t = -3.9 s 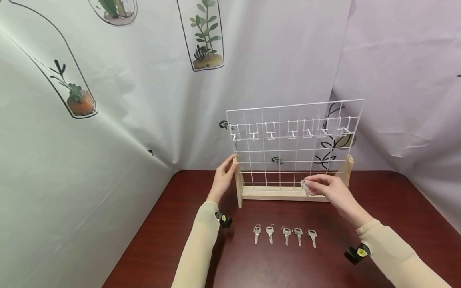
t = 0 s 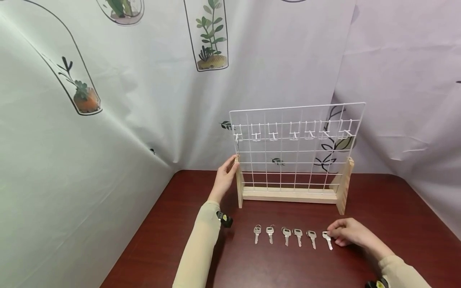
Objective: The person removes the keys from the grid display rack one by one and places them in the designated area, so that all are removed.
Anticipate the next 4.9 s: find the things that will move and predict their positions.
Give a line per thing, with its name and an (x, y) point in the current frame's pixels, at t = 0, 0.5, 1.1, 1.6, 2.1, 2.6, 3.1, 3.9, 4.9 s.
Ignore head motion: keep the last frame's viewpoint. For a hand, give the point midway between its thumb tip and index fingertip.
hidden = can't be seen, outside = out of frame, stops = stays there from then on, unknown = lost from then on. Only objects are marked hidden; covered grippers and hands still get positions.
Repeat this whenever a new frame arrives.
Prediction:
right hand: (329, 238) (329, 234) (330, 225) (313, 210) (286, 195) (271, 173) (260, 155) (241, 145) (235, 143)

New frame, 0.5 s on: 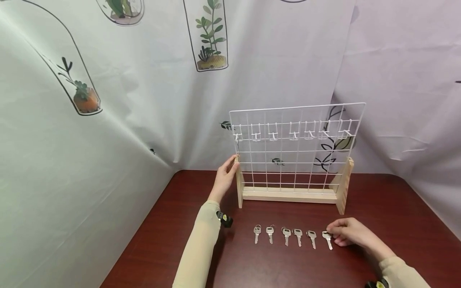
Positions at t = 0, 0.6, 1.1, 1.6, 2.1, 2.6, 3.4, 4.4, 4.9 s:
right hand: (329, 234) (329, 225) (313, 210) (286, 195) (270, 173) (260, 155) (241, 145) (234, 143) (237, 144)

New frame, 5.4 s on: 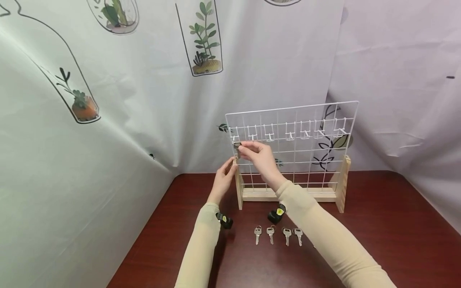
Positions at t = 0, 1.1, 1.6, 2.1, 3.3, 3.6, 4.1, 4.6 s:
silver key with ring: (238, 150) (256, 151) (278, 150) (304, 151) (340, 187) (340, 202) (338, 220) (341, 230)
right hand: (236, 146) (256, 148) (281, 147) (305, 147) (340, 184) (340, 197) (337, 216) (340, 228)

